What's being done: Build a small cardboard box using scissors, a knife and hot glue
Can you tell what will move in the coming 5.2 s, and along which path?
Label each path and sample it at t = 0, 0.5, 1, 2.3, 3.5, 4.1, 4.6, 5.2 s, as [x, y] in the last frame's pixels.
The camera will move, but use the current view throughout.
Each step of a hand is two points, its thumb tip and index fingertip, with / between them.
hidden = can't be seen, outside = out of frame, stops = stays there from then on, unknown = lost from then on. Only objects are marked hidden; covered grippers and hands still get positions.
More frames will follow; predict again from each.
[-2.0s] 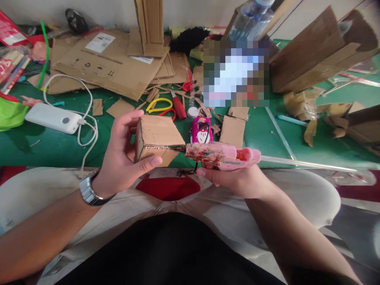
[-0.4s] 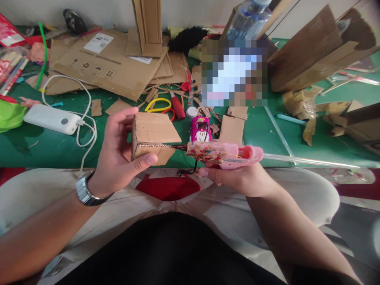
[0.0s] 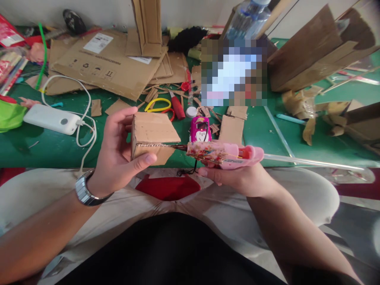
small cardboard box: [154, 139] [154, 138] [153, 138] [165, 150] [174, 162] [176, 159] [178, 158] [183, 162]
pink hot glue gun: [223, 155] [224, 155] [224, 154] [229, 142] [223, 142] [229, 134] stops
left hand: [156, 162]/[138, 109] [155, 165]/[137, 109] [155, 162]/[137, 108] [165, 166]/[155, 126] [174, 177]/[165, 136] [176, 183]/[161, 134] [179, 185]/[175, 147] [176, 193]/[177, 148]
right hand: [194, 172]/[184, 148] [195, 171]/[183, 147] [196, 170]/[184, 147] [198, 160]/[200, 136] [192, 157]/[193, 144] [202, 145]/[205, 140] [204, 143]/[208, 143] [206, 142]/[216, 143]

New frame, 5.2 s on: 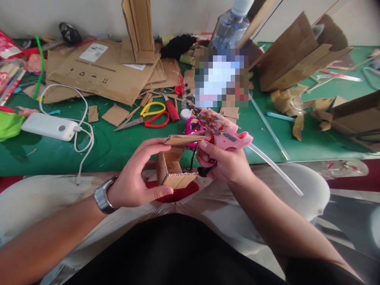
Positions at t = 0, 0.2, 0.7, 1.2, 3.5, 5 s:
pink hot glue gun: [221, 131] [227, 129] [211, 154] [211, 152] [204, 153] [203, 155]
left hand: [173, 192]/[171, 148] [172, 191]/[170, 146] [170, 188]/[161, 140] [172, 196]/[164, 149] [172, 198]/[160, 143] [172, 197]/[165, 144]
right hand: [197, 141]/[208, 142] [201, 139]/[208, 135] [195, 167]/[184, 151] [206, 167]/[186, 150] [197, 164]/[181, 152] [196, 167]/[178, 150]

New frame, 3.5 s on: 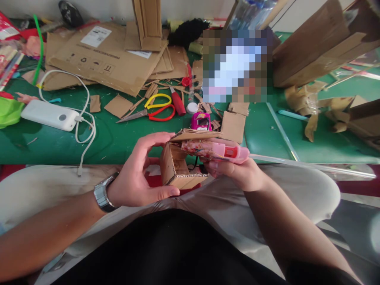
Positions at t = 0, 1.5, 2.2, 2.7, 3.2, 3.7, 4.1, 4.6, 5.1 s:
small cardboard box: [184, 161] [184, 159] [184, 158] [183, 157] [183, 156] [182, 155] [181, 153] [181, 153] hidden
pink hot glue gun: [214, 150] [214, 152] [216, 154] [217, 156] [218, 157] stops
right hand: [207, 162]/[187, 147] [205, 165]/[187, 146] [207, 168]/[190, 148] [207, 169]/[187, 149] [208, 171]/[188, 150] [210, 175]/[189, 154] [210, 176]/[188, 155] [210, 175]/[188, 154] [208, 173]/[189, 153]

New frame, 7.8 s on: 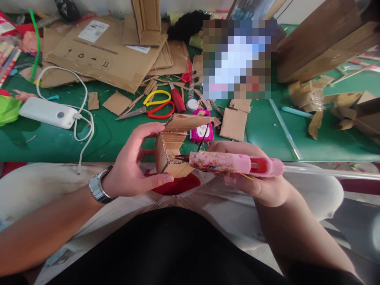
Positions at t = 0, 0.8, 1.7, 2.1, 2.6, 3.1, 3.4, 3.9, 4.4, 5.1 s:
small cardboard box: [176, 147] [175, 154] [179, 156] [183, 163] [183, 165] [183, 169] [182, 169] [178, 173] [176, 176] [173, 169]
pink hot glue gun: [232, 164] [255, 153] [245, 152] [242, 152] [240, 153] [237, 153] [235, 154] [227, 156] [225, 158] [217, 152]
left hand: [170, 181]/[162, 128] [170, 180]/[163, 128] [171, 180]/[168, 138] [171, 189]/[172, 143] [171, 191]/[174, 146] [170, 188]/[174, 148] [169, 185]/[173, 150] [172, 180]/[172, 150] [173, 178]/[175, 150] [176, 180]/[167, 136]
right hand: [220, 180]/[206, 172] [241, 174]/[230, 166] unknown

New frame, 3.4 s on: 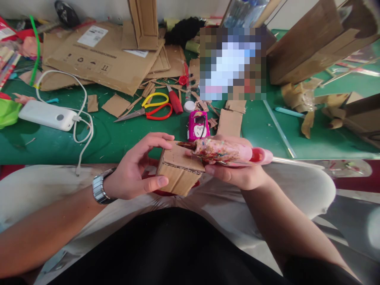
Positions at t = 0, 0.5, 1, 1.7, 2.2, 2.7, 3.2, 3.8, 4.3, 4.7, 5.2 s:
small cardboard box: [180, 168] [176, 172] [174, 175] [171, 168] [170, 161] [170, 162] [171, 164] [171, 163] [171, 162] [171, 162] [170, 158]
pink hot glue gun: [229, 152] [222, 155] [220, 156] [213, 151] [211, 143] [212, 145] [213, 147] [215, 147] [215, 147] [215, 147] [218, 143]
left hand: [168, 184]/[170, 150] [171, 178]/[170, 150] [172, 177]/[172, 150] [174, 179]/[165, 136] [181, 185]/[169, 146] [181, 186]/[175, 153] [179, 185]/[179, 161] [176, 183]/[180, 162] [174, 181]/[178, 167] [173, 180]/[180, 173] [171, 177]/[170, 149]
right hand: [200, 170]/[196, 159] [192, 173]/[196, 162] [193, 173]/[193, 165] [189, 171]/[185, 149] [184, 159]/[194, 155] [183, 164]/[195, 156] [182, 168]/[194, 161] [180, 168]/[194, 160] [182, 168]/[195, 158] [180, 170]/[193, 160] [186, 160]/[200, 156]

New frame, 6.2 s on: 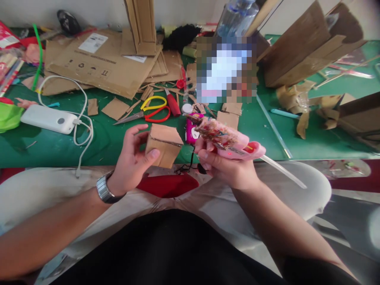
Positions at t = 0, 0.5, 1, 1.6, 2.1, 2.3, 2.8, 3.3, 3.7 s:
small cardboard box: [163, 146] [135, 125] [133, 122] [141, 130] [143, 132] [145, 135] [155, 144] [164, 149] [156, 143]
pink hot glue gun: [227, 139] [254, 126] [270, 116] [260, 119] [249, 124] [249, 124] [224, 136] [214, 147] [252, 134]
left hand: [157, 151]/[147, 128] [122, 118]/[120, 117] [122, 119]/[116, 112] [131, 130]/[123, 115] [132, 133]/[125, 116] [133, 134]/[127, 118] [142, 145]/[139, 124] [154, 155]/[147, 128] [145, 143]/[141, 128]
right hand: [196, 151]/[209, 155] [222, 138]/[231, 137] [226, 129]/[242, 105] [227, 124]/[236, 121] [212, 135]/[222, 105] [210, 139]/[224, 103] [193, 150]/[198, 121] [180, 158]/[187, 143] [207, 141]/[220, 139]

